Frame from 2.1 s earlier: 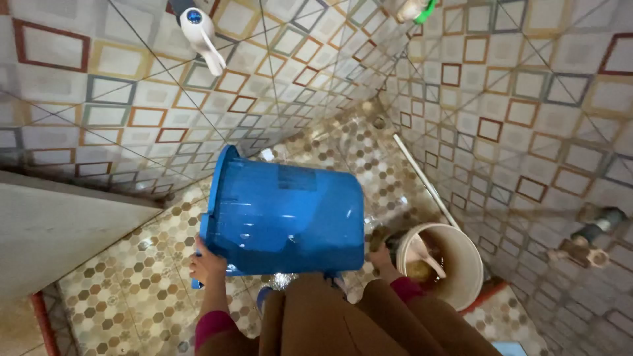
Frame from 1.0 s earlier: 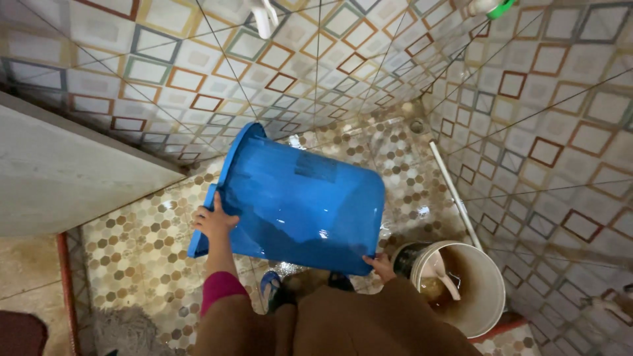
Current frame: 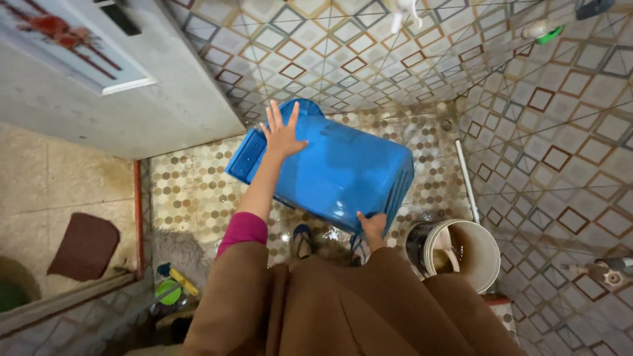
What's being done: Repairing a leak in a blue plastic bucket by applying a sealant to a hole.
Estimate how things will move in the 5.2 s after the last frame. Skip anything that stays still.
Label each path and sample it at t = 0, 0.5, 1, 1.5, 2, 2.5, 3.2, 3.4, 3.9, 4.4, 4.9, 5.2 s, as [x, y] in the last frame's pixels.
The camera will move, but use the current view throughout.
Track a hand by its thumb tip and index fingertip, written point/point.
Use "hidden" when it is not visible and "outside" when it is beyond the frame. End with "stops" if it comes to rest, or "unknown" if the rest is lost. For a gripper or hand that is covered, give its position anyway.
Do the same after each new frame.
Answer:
large blue plastic bucket: [328, 170] [308, 163] [307, 166] [311, 166] [313, 171] [314, 172] [314, 174] [316, 175] [316, 174] [315, 173] [312, 175] [317, 170]
left hand: [309, 145]/[297, 102] [288, 170]/[273, 132] [292, 168]/[283, 131] [304, 173]/[300, 135] [302, 172]/[297, 135] [300, 174]/[290, 138] [297, 183]/[286, 149] [296, 183]/[284, 151] [293, 186]/[281, 154] [290, 190]/[277, 161] [262, 187]/[252, 158] [253, 182]/[237, 160]
right hand: [354, 211]/[370, 224] [329, 194]/[351, 192] [325, 192]/[350, 179] [323, 191]/[348, 160] [322, 192]/[348, 162] [323, 194]/[348, 165] [326, 192]/[353, 164] [328, 192]/[356, 165] [331, 192]/[358, 165] [332, 193]/[358, 165] [344, 196]/[376, 181] [362, 204]/[389, 195]

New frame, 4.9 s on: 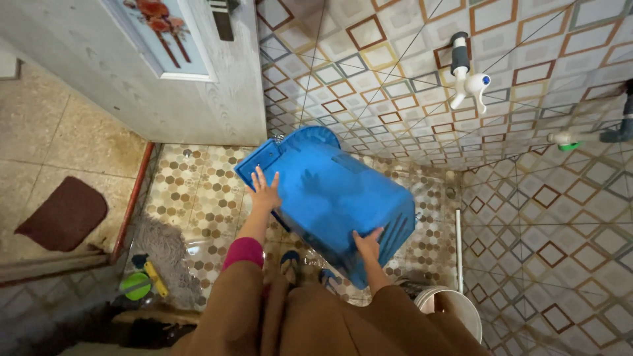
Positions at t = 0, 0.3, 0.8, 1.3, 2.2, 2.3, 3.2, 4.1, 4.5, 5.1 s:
large blue plastic bucket: [328, 203] [333, 200] [343, 198] [358, 203] [374, 193] [376, 192] [400, 190] [413, 181] [411, 175] [404, 195]
left hand: [278, 201]/[277, 171] [268, 193]/[259, 168] [279, 181]/[266, 155] [299, 186]/[299, 179] [391, 190]/[382, 169] [399, 192]/[391, 171] [446, 233]/[442, 204] [436, 243]/[445, 221] [410, 229]/[419, 212] [414, 227]/[439, 221]
right hand: [353, 231]/[387, 225] [367, 243]/[394, 241] [388, 255]/[403, 253] [403, 247]/[408, 247] [378, 164]/[394, 150] [384, 169]/[400, 157] [439, 206]/[456, 201] [443, 224]/[465, 227] [419, 218]/[443, 227] [387, 261]/[408, 275]

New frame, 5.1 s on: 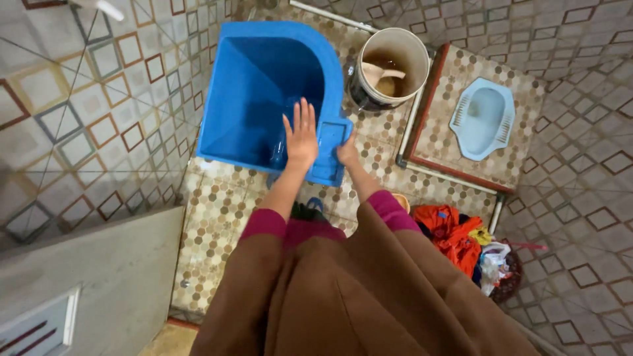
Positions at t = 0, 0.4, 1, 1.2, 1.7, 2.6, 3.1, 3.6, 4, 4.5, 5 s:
large blue plastic bucket: [272, 102] [291, 101] [296, 110] [301, 110] [325, 118] [330, 126] stops
left hand: [310, 131]/[308, 103] [264, 64]/[253, 25] [267, 46]/[263, 10] [269, 49]/[267, 11] [290, 67]/[294, 29] [292, 76]/[298, 44] [258, 65]/[263, 41] outside outside outside [290, 19]/outside
right hand: [339, 144]/[358, 126] [345, 151]/[372, 135] [337, 152]/[365, 125] [331, 157]/[363, 129] [352, 183]/[383, 163] [382, 113]/[409, 94] [410, 145]/[432, 124] [365, 153]/[387, 128] [318, 161]/[341, 143] [344, 132]/[368, 110] [386, 119]/[401, 109]

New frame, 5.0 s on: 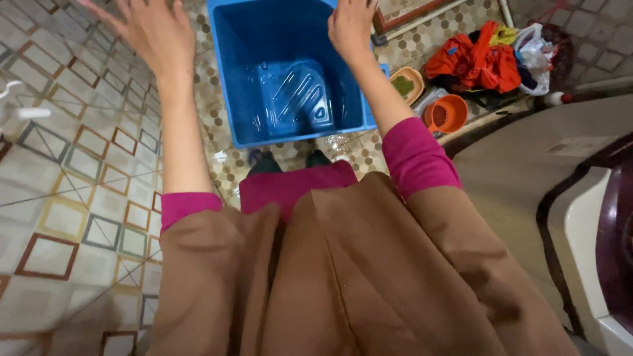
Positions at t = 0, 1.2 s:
left hand: [176, 5]/outside [222, 6]/outside
right hand: [335, 16]/outside [334, 48]/[330, 2]

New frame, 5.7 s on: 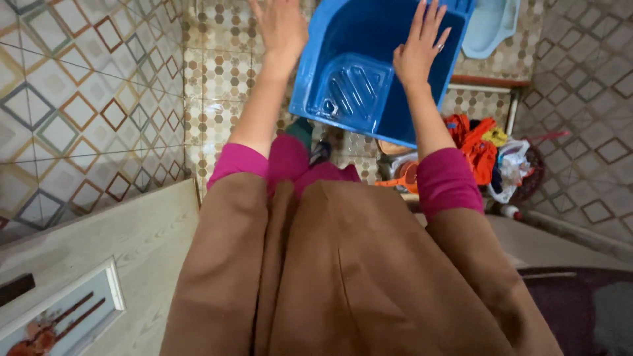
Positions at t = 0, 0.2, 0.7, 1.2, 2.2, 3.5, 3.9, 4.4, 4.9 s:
right hand: [408, 48]/[426, 1] [383, 41]/outside [337, 36]/outside [246, 29]/outside [140, 252]/[85, 273] outside outside outside outside

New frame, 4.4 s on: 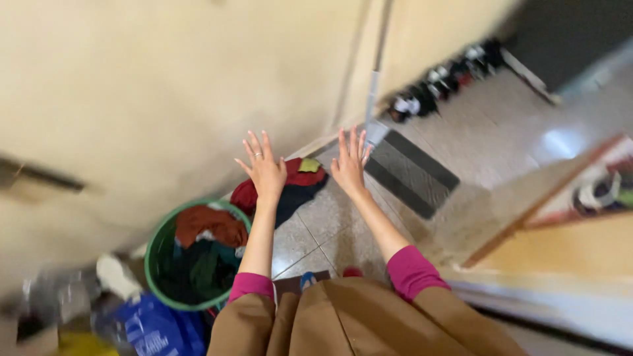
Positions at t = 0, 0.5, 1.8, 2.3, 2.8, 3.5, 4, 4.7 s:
left hand: [284, 161]/[264, 132] [403, 102]/[404, 67] outside outside outside outside outside outside
right hand: [335, 160]/[343, 129] [471, 129]/[493, 106] outside outside outside outside outside outside

